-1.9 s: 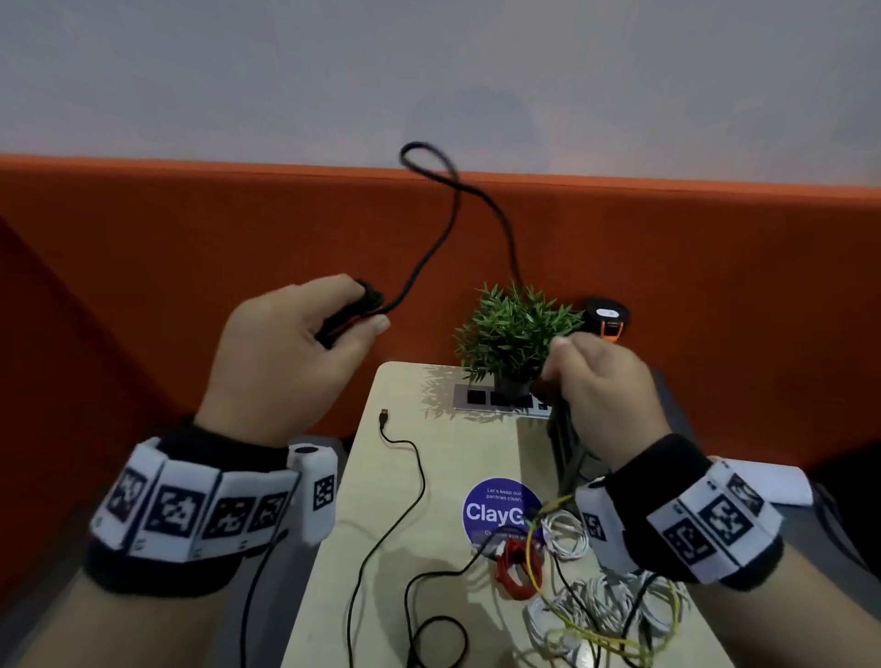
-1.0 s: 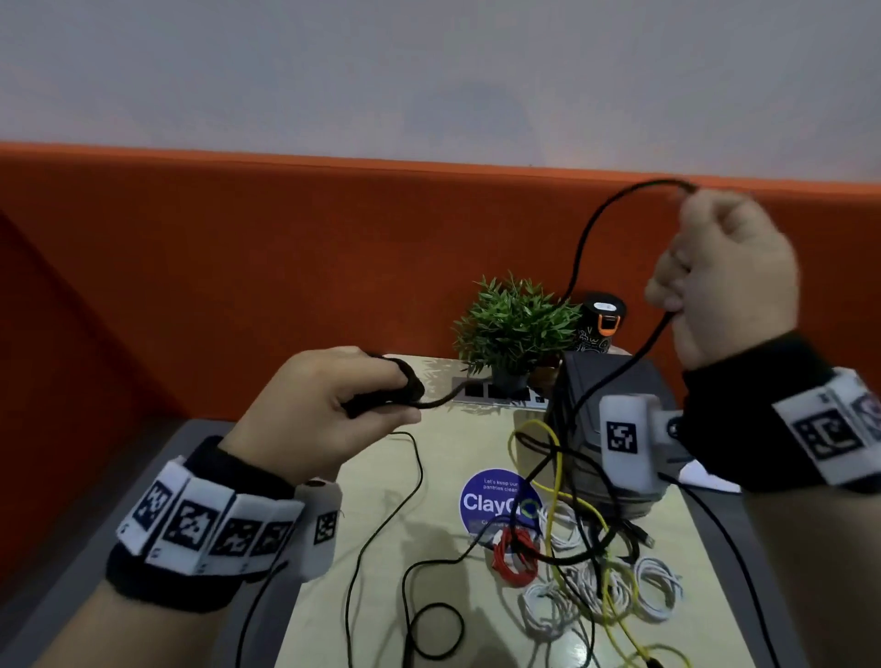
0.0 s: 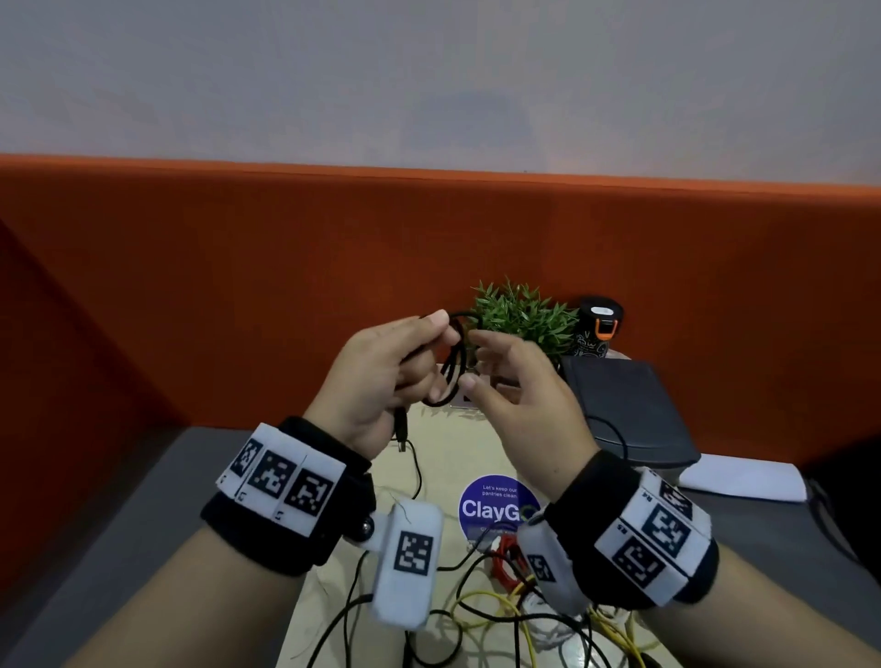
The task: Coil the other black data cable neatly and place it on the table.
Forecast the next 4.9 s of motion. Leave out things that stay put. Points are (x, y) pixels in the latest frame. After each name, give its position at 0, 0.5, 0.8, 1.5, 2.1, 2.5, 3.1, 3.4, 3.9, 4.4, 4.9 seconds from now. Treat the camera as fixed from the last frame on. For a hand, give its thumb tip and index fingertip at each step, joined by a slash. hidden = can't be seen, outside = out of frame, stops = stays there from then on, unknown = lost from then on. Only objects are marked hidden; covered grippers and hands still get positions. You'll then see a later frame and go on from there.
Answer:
thick black data cable: (453, 361) (466, 332) (439, 316) (376, 328) (377, 348) (409, 344) (437, 377) (465, 394) (470, 375) (412, 367) (470, 386)
left hand: (441, 314)/(451, 344) (432, 301)/(467, 300) (397, 280)/(437, 274) (380, 319)/(395, 302) (365, 305)/(397, 281) (418, 356)/(441, 337) (461, 404)/(475, 385) (476, 403)/(470, 433) (448, 348)/(460, 389) (401, 321)/(438, 335) (472, 381)/(476, 416)
right hand: (462, 372)/(467, 331) (443, 409)/(460, 350) (429, 437)/(416, 449) (468, 413)/(454, 427) (479, 418)/(460, 445) (460, 442)/(448, 475) (541, 359)/(529, 382) (524, 356)/(515, 375) (491, 369)/(461, 368) (412, 490)/(390, 490) (453, 426)/(480, 441)

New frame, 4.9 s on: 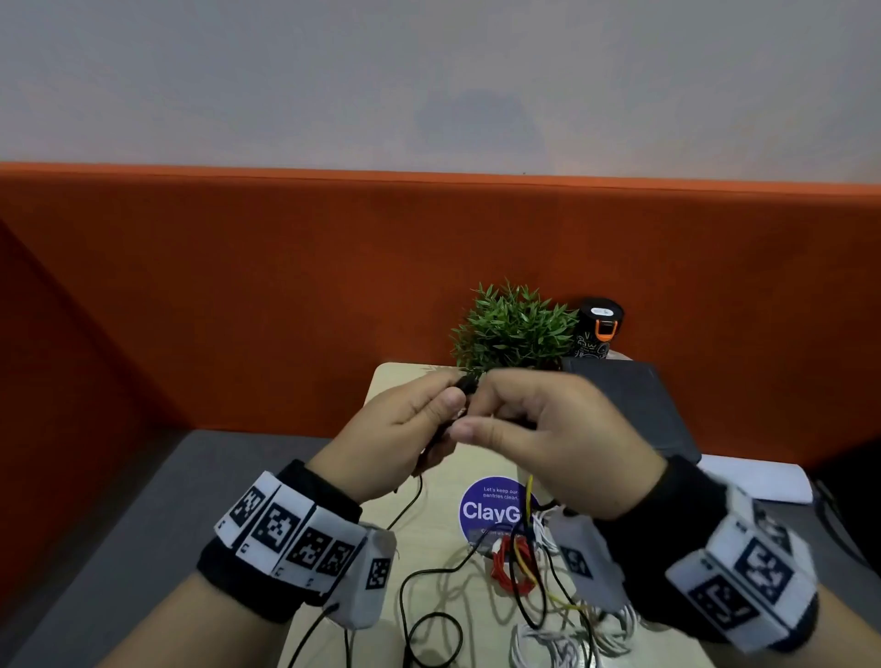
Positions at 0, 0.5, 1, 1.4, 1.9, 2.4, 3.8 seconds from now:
thick black data cable: (464, 388) (466, 353) (475, 364) (441, 419) (454, 353) (453, 350) (279, 197)
yellow data cable: (530, 558) (530, 558) (530, 558) (530, 558) (530, 558) (530, 558) (515, 504)
left hand: (466, 383)/(472, 418) (440, 332)/(483, 347) (496, 391)/(482, 372) (471, 441)/(431, 440) (419, 326)/(440, 337) (481, 369)/(476, 361) (329, 231)/(290, 189)
right hand: (447, 428)/(474, 443) (493, 369)/(470, 361) (480, 434)/(477, 446) (482, 434)/(490, 416) (456, 421)/(451, 413) (470, 452)/(460, 453) (536, 458)/(532, 481)

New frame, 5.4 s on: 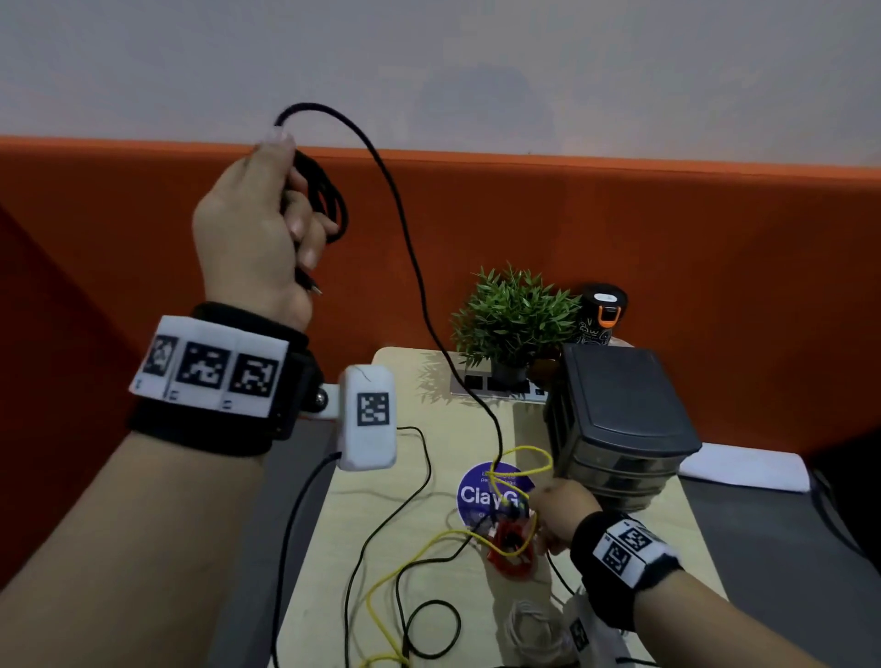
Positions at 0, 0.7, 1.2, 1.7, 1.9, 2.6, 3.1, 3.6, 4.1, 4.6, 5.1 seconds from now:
thick black data cable: (324, 193) hidden hidden (379, 76) (394, 132) (492, 286) (432, 252) (463, 346) (397, 240) (444, 317) (490, 346)
yellow data cable: (475, 534) hidden hidden (478, 523) (473, 527) (451, 572) stops

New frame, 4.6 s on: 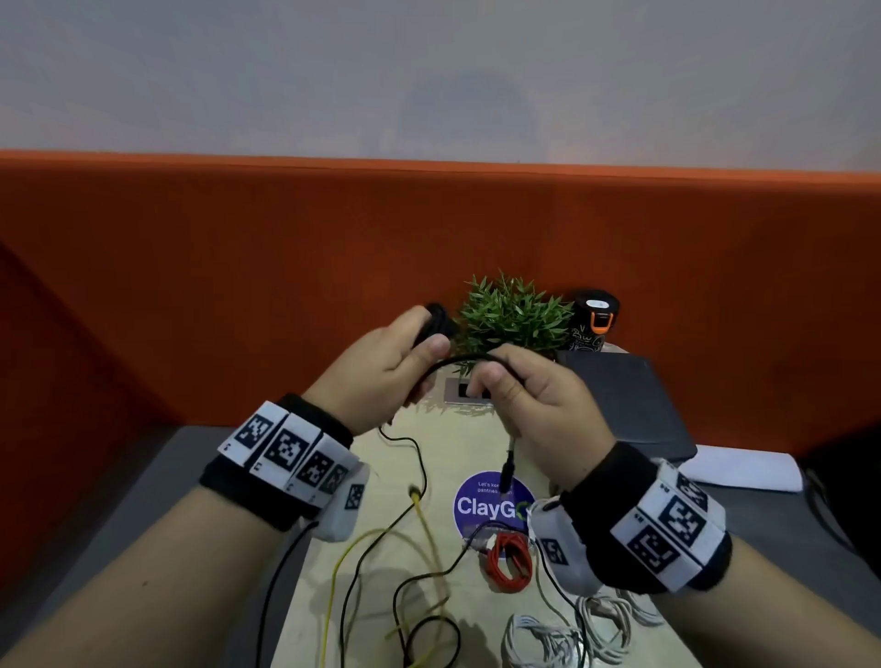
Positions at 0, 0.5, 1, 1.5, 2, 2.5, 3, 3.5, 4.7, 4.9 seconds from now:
thick black data cable: (438, 331) (484, 360) (488, 375) (496, 401) (494, 406) (476, 397) (489, 389) (482, 374) (447, 350) (434, 347)
left hand: (459, 340)/(441, 351) (486, 345)/(475, 381) (470, 325)/(469, 378) (482, 400)/(488, 379) (493, 396)/(499, 366) (462, 380)/(477, 333) (469, 375)/(487, 332) (461, 364)/(484, 315) (429, 314)/(436, 339) (412, 310)/(419, 341)
right hand: (481, 364)/(470, 394) (506, 331)/(493, 337) (501, 395)/(466, 377) (496, 386)/(492, 392) (495, 392)/(484, 394) (483, 396)/(468, 394) (487, 411)/(489, 391) (472, 435)/(464, 395) (438, 476)/(464, 484) (437, 483)/(462, 485)

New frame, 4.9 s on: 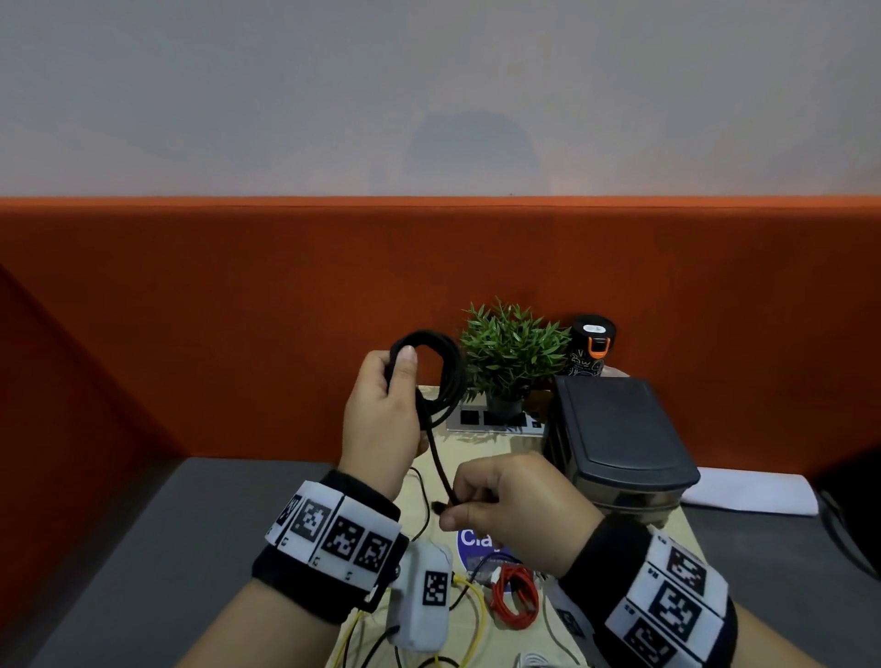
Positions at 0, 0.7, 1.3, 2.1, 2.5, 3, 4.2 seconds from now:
thick black data cable: (429, 380) (478, 413) (494, 423) (483, 430) (488, 427) (478, 434) (483, 451)
left hand: (408, 344)/(415, 374) (460, 378)/(462, 390) (477, 381)/(486, 379) (436, 427)/(441, 410) (464, 402)/(467, 420) (409, 370)/(427, 392) (483, 420)/(493, 430)
right hand: (435, 517)/(460, 519) (496, 424)/(476, 387) (493, 448)/(490, 439) (475, 458)/(466, 446) (475, 446)/(468, 440) (480, 447)/(480, 431) (488, 412)/(492, 427)

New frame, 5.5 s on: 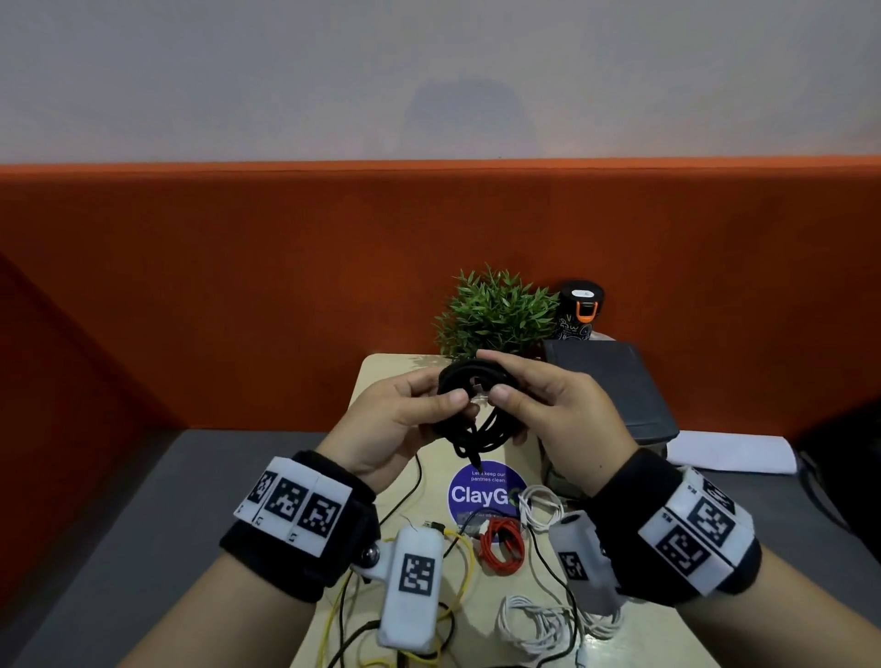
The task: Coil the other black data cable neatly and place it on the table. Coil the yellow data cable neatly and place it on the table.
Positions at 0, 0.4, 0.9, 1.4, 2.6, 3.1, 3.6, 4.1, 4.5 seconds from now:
thick black data cable: (476, 406) (474, 411) (494, 437) (509, 471) (498, 450) (496, 458) stops
yellow data cable: (452, 592) (452, 592) (452, 592) (452, 592) (444, 591) (453, 560) (487, 504) (503, 448) (497, 403)
left hand: (464, 402)/(475, 371) (461, 392)/(476, 363) (468, 429)/(489, 415) (472, 434)/(493, 426) (442, 541)/(447, 528) (448, 498)/(446, 498) (411, 422)/(428, 419) (457, 395)/(473, 435) (442, 352)/(486, 339)
right hand: (490, 388)/(476, 350) (486, 398)/(471, 362) (507, 428)/(498, 398) (526, 454)/(510, 436) (505, 477)/(497, 458) (483, 448)/(484, 455) (501, 457)/(485, 464) (501, 399)/(496, 415) (480, 444)/(469, 441)

